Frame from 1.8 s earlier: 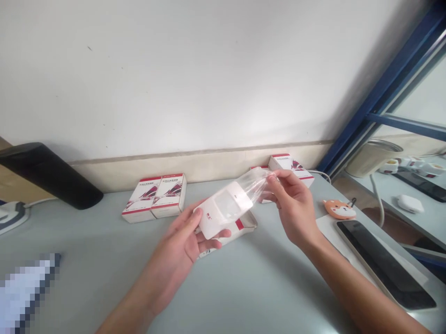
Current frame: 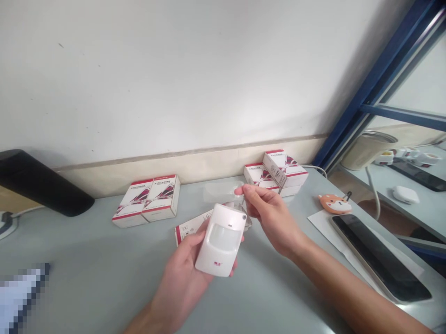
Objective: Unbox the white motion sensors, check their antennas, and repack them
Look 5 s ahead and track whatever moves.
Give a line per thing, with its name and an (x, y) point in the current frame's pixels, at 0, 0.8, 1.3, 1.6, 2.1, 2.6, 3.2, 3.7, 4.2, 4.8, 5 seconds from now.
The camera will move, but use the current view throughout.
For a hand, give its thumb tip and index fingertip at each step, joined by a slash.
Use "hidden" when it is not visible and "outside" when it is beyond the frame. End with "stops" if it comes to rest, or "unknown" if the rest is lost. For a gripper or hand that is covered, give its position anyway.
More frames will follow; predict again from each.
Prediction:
white motion sensor with antenna: (221, 240) (232, 258) (225, 259) (209, 262) (205, 267) (207, 264) (211, 260) (211, 245) (186, 224) (175, 217) (180, 222)
left hand: (209, 227)/(227, 216) (218, 240)/(241, 242) (215, 241)/(239, 243) (202, 242)/(225, 255) (194, 243)/(221, 234) (197, 244)/(222, 227) (198, 242)/(227, 233) (201, 229)/(221, 231) (171, 218)/(182, 211) (167, 213)/(181, 207) (170, 214)/(188, 212)
right hand: (246, 185)/(235, 198) (308, 143)/(294, 156) (313, 140)/(303, 159) (331, 135)/(319, 154) (316, 144)/(315, 155) (319, 142)/(310, 157) (307, 150)/(299, 167) (245, 198)/(248, 211) (237, 199)/(227, 194) (239, 180)/(232, 181) (239, 184)/(231, 186)

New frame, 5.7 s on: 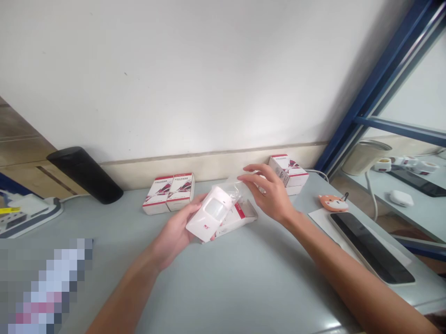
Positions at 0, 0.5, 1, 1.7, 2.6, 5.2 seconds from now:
white motion sensor with antenna: (210, 213) (225, 217) (257, 225) (252, 236) (250, 226) (208, 202)
clear plastic bag: (231, 189) (232, 178) (252, 206) (256, 229) (253, 221) (210, 200)
left hand: (203, 202)/(213, 195) (215, 207)/(218, 203) (253, 237)/(254, 219) (256, 247)/(254, 225) (255, 243)/(252, 223) (187, 218)/(199, 196)
right hand: (249, 179)/(238, 179) (242, 199)/(234, 201) (264, 240)/(259, 222) (295, 264)/(287, 240) (390, 295)/(388, 273) unknown

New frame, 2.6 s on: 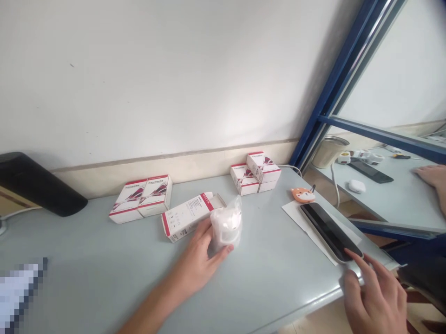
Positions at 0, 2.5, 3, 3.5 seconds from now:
white motion sensor with antenna: (226, 227) (183, 206) (177, 212) (174, 212)
clear plastic bag: (227, 222) (185, 204) (181, 210) (178, 210)
left hand: (230, 244)/(229, 223) (160, 226)/(173, 201) (148, 210)/(162, 216) (151, 206)/(162, 222)

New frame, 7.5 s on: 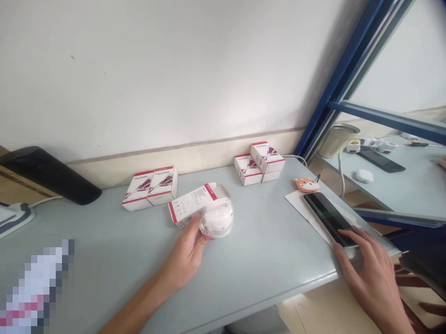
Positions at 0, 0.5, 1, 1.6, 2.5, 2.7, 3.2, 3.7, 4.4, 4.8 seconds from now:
white motion sensor with antenna: (217, 220) (221, 227) (223, 230) (221, 227) (221, 225) (220, 225) (226, 199) (227, 180) (222, 176) (210, 196)
clear plastic bag: (217, 217) (222, 224) (224, 227) (223, 224) (222, 222) (222, 222) (225, 193) (226, 176) (223, 169) (210, 194)
red and white detector box: (193, 204) (193, 204) (193, 204) (193, 204) (193, 204) (193, 204) (193, 204) (203, 198) (209, 198) (207, 206)
left hand: (208, 230)/(213, 228) (206, 232)/(218, 222) (205, 233)/(219, 222) (204, 234)/(217, 222) (204, 232)/(216, 218) (204, 232)/(217, 218) (217, 199)/(220, 208) (220, 200)/(214, 194) (223, 198)/(203, 178) (215, 204)/(206, 192)
right hand: (337, 249)/(339, 234) (329, 238)/(334, 221) (331, 242)/(340, 231) (332, 243)/(351, 239) (318, 218)/(323, 196) (318, 217)/(323, 192) (238, 218)/(237, 180) (225, 186)/(231, 173) (218, 197)/(226, 169) (226, 198)/(213, 191)

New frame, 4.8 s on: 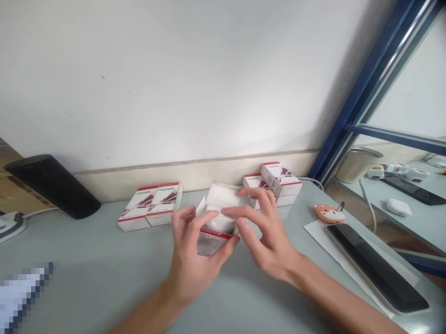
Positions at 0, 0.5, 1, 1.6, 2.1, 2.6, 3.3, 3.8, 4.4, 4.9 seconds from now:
red and white detector box: (216, 234) (214, 235) (215, 235) (213, 207) (135, 194) (135, 196) (135, 199) stops
red and white detector box: (256, 185) (256, 185) (256, 185) (256, 185) (256, 185) (256, 185) (236, 189) (210, 226) (221, 234) (212, 232)
small white mounting bracket: hidden hidden hidden hidden hidden hidden hidden hidden (221, 237) (207, 237)
left hand: (226, 231)/(216, 215) (216, 242)/(212, 226) (217, 243)/(207, 230) (172, 204)/(172, 202) (98, 205)/(113, 208) unknown
right hand: (239, 225)/(224, 214) (234, 235)/(237, 218) (232, 244)/(225, 235) (217, 232)/(229, 200) (118, 223)/(118, 207) (210, 204)/(202, 192) (243, 202)/(231, 197) (225, 209)/(221, 197) (233, 199)/(246, 218) (237, 215)/(219, 206)

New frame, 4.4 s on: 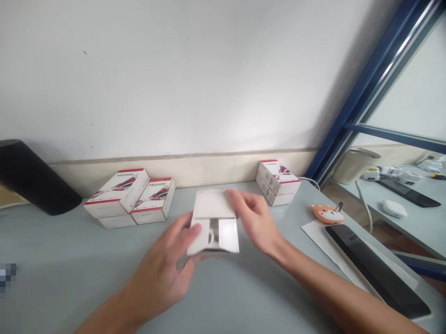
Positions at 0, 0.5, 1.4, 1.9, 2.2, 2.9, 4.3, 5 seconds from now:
red and white detector box: (213, 233) (203, 230) (198, 222) (197, 217) (198, 218) (192, 216) (200, 215) (188, 233)
small white mounting bracket: (213, 236) (198, 235) (208, 227) (237, 186) (233, 192) (224, 204) stops
right hand: (228, 193)/(241, 216) (232, 211)/(213, 201) (222, 221)/(215, 217) (239, 194)/(242, 189) (233, 203)/(230, 203) (221, 219)/(212, 221) (242, 202)/(240, 201) (222, 219)/(216, 222)

